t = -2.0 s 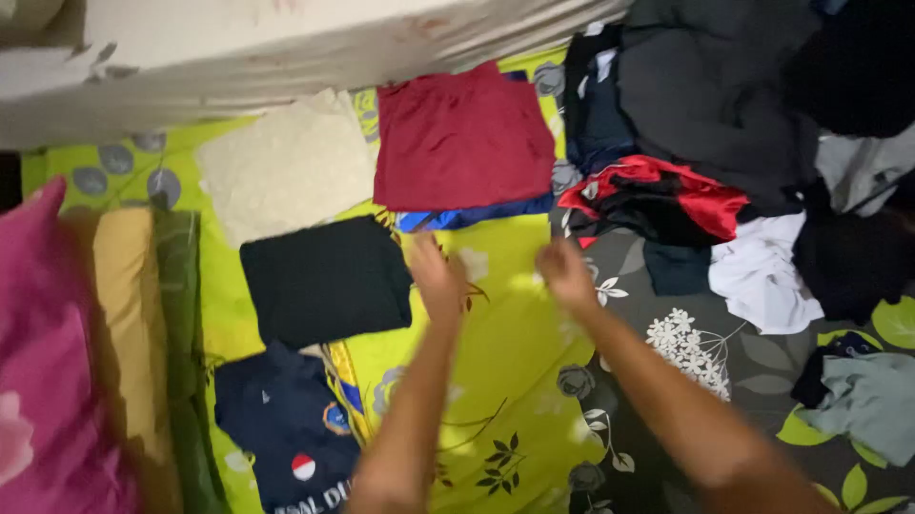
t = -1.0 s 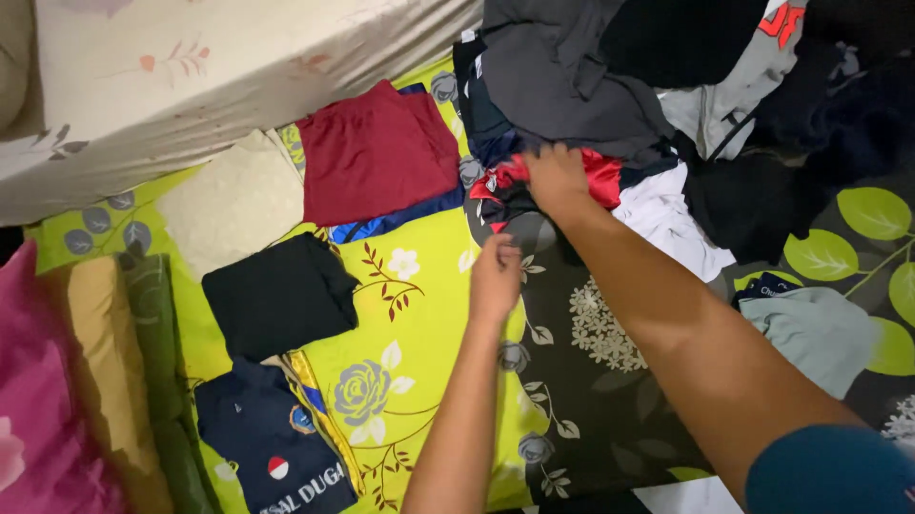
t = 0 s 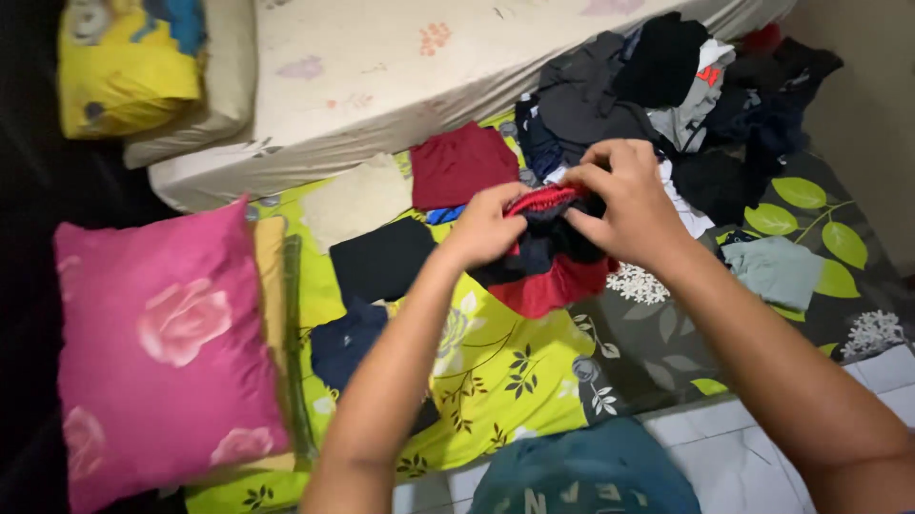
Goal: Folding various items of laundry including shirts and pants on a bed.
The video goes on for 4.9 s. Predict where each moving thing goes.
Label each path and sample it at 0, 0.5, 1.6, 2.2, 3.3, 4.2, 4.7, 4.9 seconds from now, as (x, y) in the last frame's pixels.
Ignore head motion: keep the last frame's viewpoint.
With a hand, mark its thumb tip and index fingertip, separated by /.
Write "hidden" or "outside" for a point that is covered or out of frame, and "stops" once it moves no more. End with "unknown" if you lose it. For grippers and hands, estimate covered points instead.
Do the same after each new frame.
red and black shorts: (546, 257) (520, 277) (536, 256) (500, 214) (515, 245) (583, 215) (614, 260) (604, 320)
left hand: (518, 222)/(536, 204) (528, 231)/(533, 173) (451, 106)/(470, 89) (372, 109)/(354, 95) (321, 127)/(331, 106) (453, 143)/(462, 141) (449, 265)/(460, 249) (537, 431)/(533, 423)
right hand: (573, 214)/(570, 177) (558, 197)/(570, 188) (641, 192)/(645, 170) (684, 187)/(681, 166) (711, 189)/(729, 174) (757, 184)/(758, 162) (776, 226)/(755, 221) (763, 381)/(759, 378)

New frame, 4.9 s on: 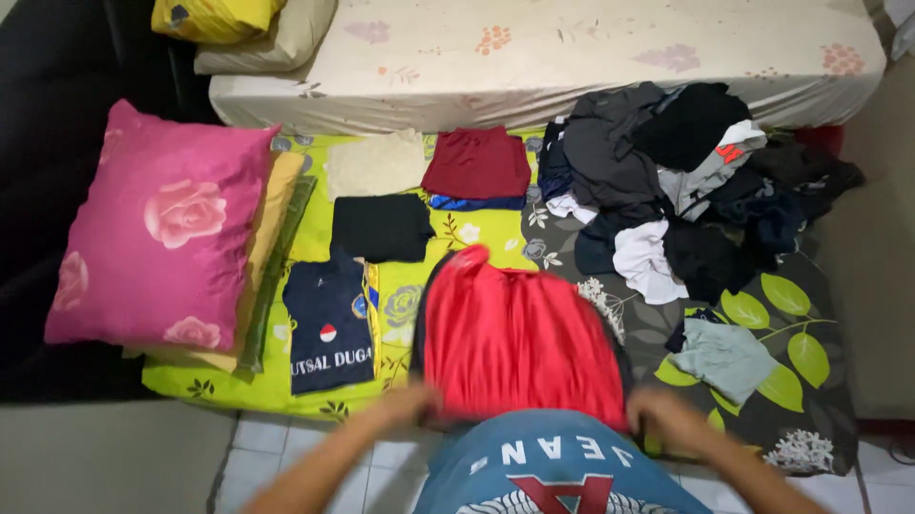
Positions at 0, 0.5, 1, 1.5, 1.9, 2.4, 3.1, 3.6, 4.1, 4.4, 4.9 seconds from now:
red and black shorts: (520, 340) (514, 370) (467, 153) (464, 212) (463, 282) (459, 177) (468, 346) (471, 326) (475, 335) (475, 354) (466, 349)
left hand: (433, 423)/(434, 416) (428, 333)/(427, 336) (453, 158)/(457, 167) (446, 186)/(448, 164) (441, 220)/(447, 181) (406, 171)/(411, 145) (449, 429)/(451, 408) (443, 318)/(409, 311) (442, 357)/(437, 355) (436, 374)/(440, 367) (417, 338)/(422, 332)
right hand: (642, 431)/(638, 426) (628, 339)/(617, 330) (498, 168)/(500, 161) (477, 167)/(483, 146) (511, 193)/(505, 167) (532, 170)/(509, 141) (520, 425)/(516, 409) (510, 325)/(524, 311) (509, 362)/(526, 359) (523, 372)/(526, 381) (522, 335)/(519, 337)

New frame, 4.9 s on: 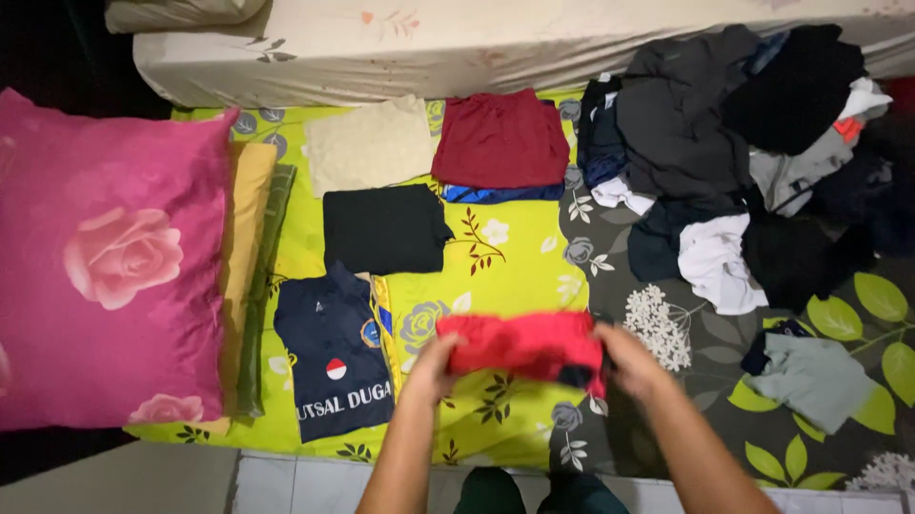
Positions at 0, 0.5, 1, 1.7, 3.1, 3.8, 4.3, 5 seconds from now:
red and black shorts: (522, 350) (495, 118) (500, 148) stops
black underwear: (793, 93) (793, 93) (793, 93) (793, 93) (630, 279) (557, 251) (535, 294) (530, 298)
left hand: (462, 339)/(467, 330) (436, 137)/(441, 129) (495, 284)/(481, 264) (707, 167)/(712, 137) (569, 291)/(584, 250) (450, 258)/(472, 222) (460, 353)/(475, 320) (559, 375)/(540, 329)
right hand: (592, 334)/(587, 336) (564, 141)/(561, 135) (570, 279)/(577, 267) (648, 267)/(660, 261) (728, 343)/(723, 316) (692, 277)/(692, 260) (625, 355)/(619, 333) (591, 322)/(600, 320)

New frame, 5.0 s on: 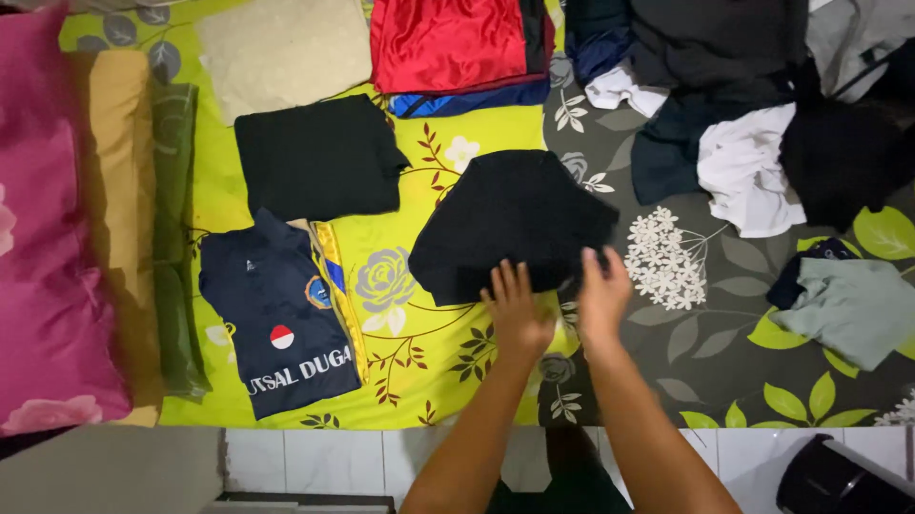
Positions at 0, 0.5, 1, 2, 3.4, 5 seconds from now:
black underwear: (512, 228) (471, 237) (472, 243) (472, 242) (840, 304) (859, 364)
left hand: (551, 315)/(526, 265) (543, 325)/(517, 287) (491, 329)/(472, 304) (413, 244)/(440, 242) (783, 324)/(774, 323) outside
right hand: (587, 253)/(598, 248) (444, 319)/(428, 300) (485, 302)/(492, 279) (496, 247)/(511, 229) (869, 328)/(907, 304) unknown

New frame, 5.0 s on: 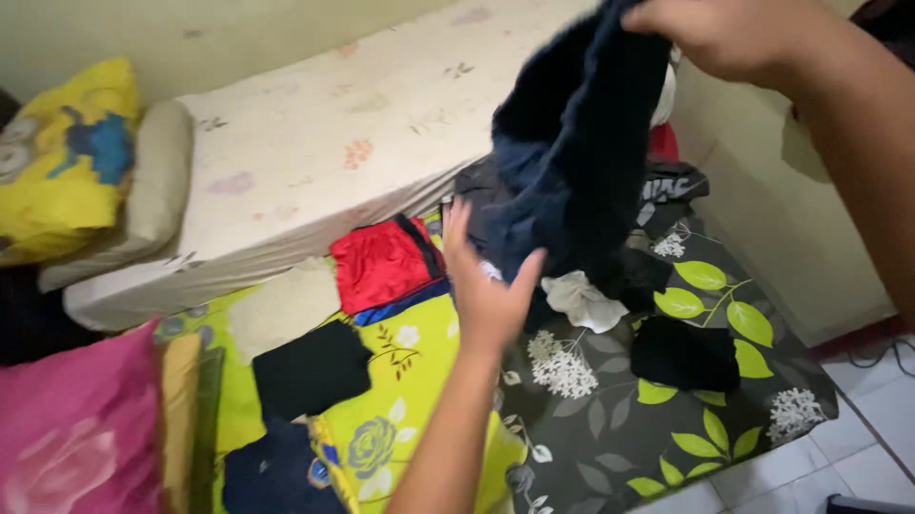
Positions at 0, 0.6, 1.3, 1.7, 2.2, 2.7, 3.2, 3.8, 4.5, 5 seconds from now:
navy drawstring shorts: (572, 150) (448, 323) (477, 261) (459, 262) (444, 231) (498, 349) (510, 393) (509, 401) (513, 398) (435, 242)
left hand: (538, 251)/(461, 205) (387, 288)/(390, 263) (368, 273)/(334, 248) (278, 214)/(292, 213) (265, 242)/(270, 235) (440, 466)/(443, 451) outside/(447, 504) outside (452, 507)/(456, 498) (298, 276)/(315, 257)
right hand: (639, 5)/(638, 15) (547, 266)/(545, 263) (620, 230)/(606, 215) (609, 169)/(594, 148) (598, 185)/(585, 178) (602, 428)/(594, 417) (628, 493)/(617, 470) (629, 483)/(621, 466) (610, 445)/(624, 445) (515, 196)/(516, 173)

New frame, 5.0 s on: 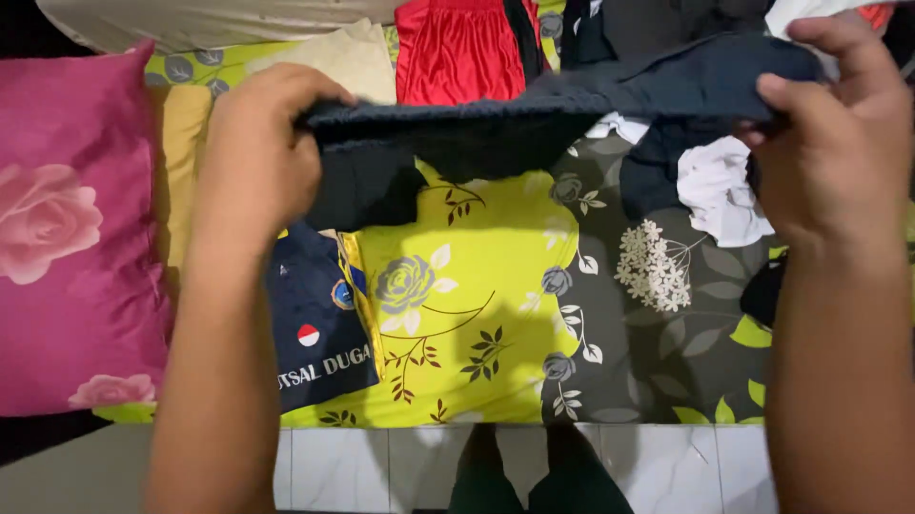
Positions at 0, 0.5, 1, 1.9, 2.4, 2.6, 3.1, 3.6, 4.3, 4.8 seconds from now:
navy drawstring shorts: (536, 121) (527, 249) (524, 273) (542, 313) (507, 303) (499, 303) (541, 359) (535, 292) (530, 277) (542, 291)
left hand: (310, 139)/(344, 111) (445, 351)/(461, 326) (495, 382)/(497, 335) (499, 440)/(498, 412) (495, 355)/(441, 313) (522, 406)/(500, 369) (457, 447)/(467, 433) (444, 261)/(438, 246) (475, 301)/(429, 299) (475, 307)/(476, 299)
right hand: (761, 93)/(791, 39) (631, 352)/(634, 328) (633, 404)/(635, 382) (625, 444)/(637, 442) (484, 448)/(471, 437) (510, 428)/(501, 409) outside/(650, 481) (642, 273)/(651, 286) (583, 307)/(605, 306) (613, 313)/(604, 312)

